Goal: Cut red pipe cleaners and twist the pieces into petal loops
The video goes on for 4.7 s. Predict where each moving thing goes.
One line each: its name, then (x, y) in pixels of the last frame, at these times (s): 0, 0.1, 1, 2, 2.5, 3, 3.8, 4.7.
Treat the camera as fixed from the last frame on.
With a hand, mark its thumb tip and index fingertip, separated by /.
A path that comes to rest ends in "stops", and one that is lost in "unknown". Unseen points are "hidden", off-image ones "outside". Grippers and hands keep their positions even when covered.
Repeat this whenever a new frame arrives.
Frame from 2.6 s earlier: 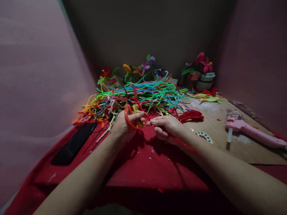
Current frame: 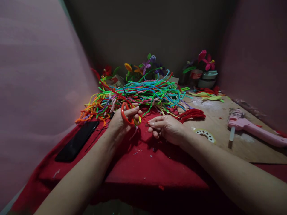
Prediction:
red and yellow handled scissors: (129, 111) (129, 112) (144, 111) (146, 116) (147, 118) (136, 117) (113, 126) (113, 126)
red pipe cleaner: (123, 98) (121, 96) (157, 93) (158, 96) (157, 97) (156, 97) (146, 96) (142, 104)
left hand: (140, 109)/(138, 104) (140, 110)/(138, 106) (141, 116)/(144, 106) (140, 120)/(141, 115) (141, 123)/(142, 120) (132, 117)/(132, 115) (157, 113)/(153, 114) (113, 96)/(115, 96)
right hand: (149, 125)/(150, 125) (148, 126)/(148, 127) (162, 106)/(161, 106) (162, 108)/(162, 108) (161, 111)/(162, 112) (160, 110)/(161, 111) (152, 119)/(154, 125) (164, 107)/(163, 110)

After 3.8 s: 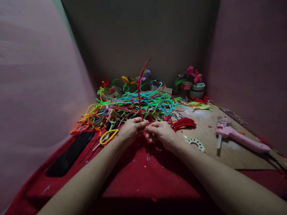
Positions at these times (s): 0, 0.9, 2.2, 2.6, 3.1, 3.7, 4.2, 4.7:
red pipe cleaner: (140, 107) (137, 115) (139, 124) (139, 125) (139, 125) (141, 122) stops
left hand: (150, 123)/(147, 124) (110, 107)/(111, 108) (141, 119)/(141, 120) (140, 118)/(139, 120) (130, 111)/(130, 112) (144, 121)/(145, 123) (145, 121)/(145, 124) (144, 121)/(144, 126)
right hand: (146, 129)/(148, 135) (157, 118)/(156, 120) (144, 129)/(144, 132) (143, 132)/(148, 138) (144, 129)/(145, 136) (147, 126)/(144, 134) (146, 128)/(144, 130) (144, 128)/(145, 133)

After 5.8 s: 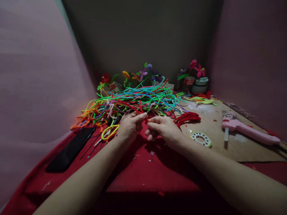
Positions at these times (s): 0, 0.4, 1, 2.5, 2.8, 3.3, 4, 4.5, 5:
red pipe cleaner: (144, 115) (145, 116) (148, 116) (144, 118) (145, 116) (143, 118) (146, 123) stops
left hand: (147, 113)/(139, 120) (150, 116)/(141, 122) (148, 119)/(152, 118) (147, 124)/(144, 128) (148, 122)/(145, 126) (148, 126)/(148, 129) (146, 122)/(146, 125) (146, 121)/(145, 127) (147, 119)/(146, 122)
right hand: (147, 124)/(148, 127) (149, 125)/(149, 127) (151, 124)/(151, 126) (149, 127)/(148, 133) (149, 125)/(147, 131) (149, 122)/(142, 116) (147, 128)/(147, 132) (147, 125)/(146, 129) (144, 126)/(147, 134)

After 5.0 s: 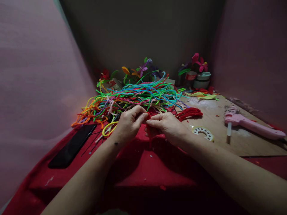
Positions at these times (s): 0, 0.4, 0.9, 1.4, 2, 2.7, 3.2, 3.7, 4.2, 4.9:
red pipe cleaner: (148, 118) (147, 119) (146, 118) (146, 120) (149, 122) (149, 120) (148, 127) (151, 121) (153, 121) (158, 118)
left hand: (148, 115)/(147, 118) (148, 115)/(147, 118) (146, 114)/(146, 116) (147, 114)/(145, 115) (150, 115)/(149, 119) (150, 115)/(148, 120) (150, 116)/(148, 121) (154, 119)/(152, 123) (154, 119)/(150, 126) (152, 121)/(155, 117)
right hand: (145, 122)/(148, 129) (145, 124)/(149, 133) (146, 121)/(148, 129) (145, 123)/(147, 131) (145, 121)/(147, 129) (146, 123)/(152, 130) (148, 123)/(152, 128) (152, 116)/(154, 117) (153, 116)/(156, 114) (158, 109)/(159, 110)

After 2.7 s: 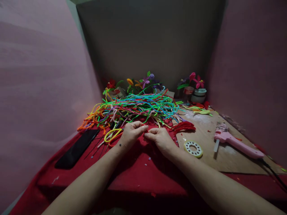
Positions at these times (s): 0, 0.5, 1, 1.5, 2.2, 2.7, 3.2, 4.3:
red pipe cleaner: (147, 132) (145, 138) (148, 133) (150, 133) (154, 131) (153, 131) (149, 122) (150, 126)
left hand: (148, 127)/(146, 132) (148, 128)/(146, 133) (151, 131)/(150, 134) (151, 131)/(148, 137) (149, 134)/(152, 130) (151, 135)/(149, 136) (147, 126)/(146, 126) (148, 131)/(150, 132)
right hand: (144, 135)/(148, 141) (145, 135)/(149, 139) (149, 129)/(152, 129) (150, 128)/(153, 127) (156, 122)/(156, 123) (154, 122)/(156, 124) (152, 123)/(153, 127) (150, 125)/(152, 130)

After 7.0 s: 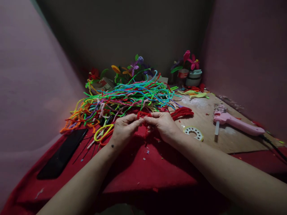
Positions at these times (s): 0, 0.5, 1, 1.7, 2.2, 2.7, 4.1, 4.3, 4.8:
red pipe cleaner: (143, 116) (145, 118) (144, 117) (145, 125) (146, 122) (144, 121) (143, 115) (142, 113) (141, 120)
left hand: (144, 121)/(142, 126) (143, 122)/(143, 123) (148, 124)/(144, 119) (141, 135)/(144, 132) (144, 124)/(144, 125) (143, 121)/(143, 124) (141, 121)/(143, 118) (142, 122)/(142, 118) (145, 127)/(142, 127)

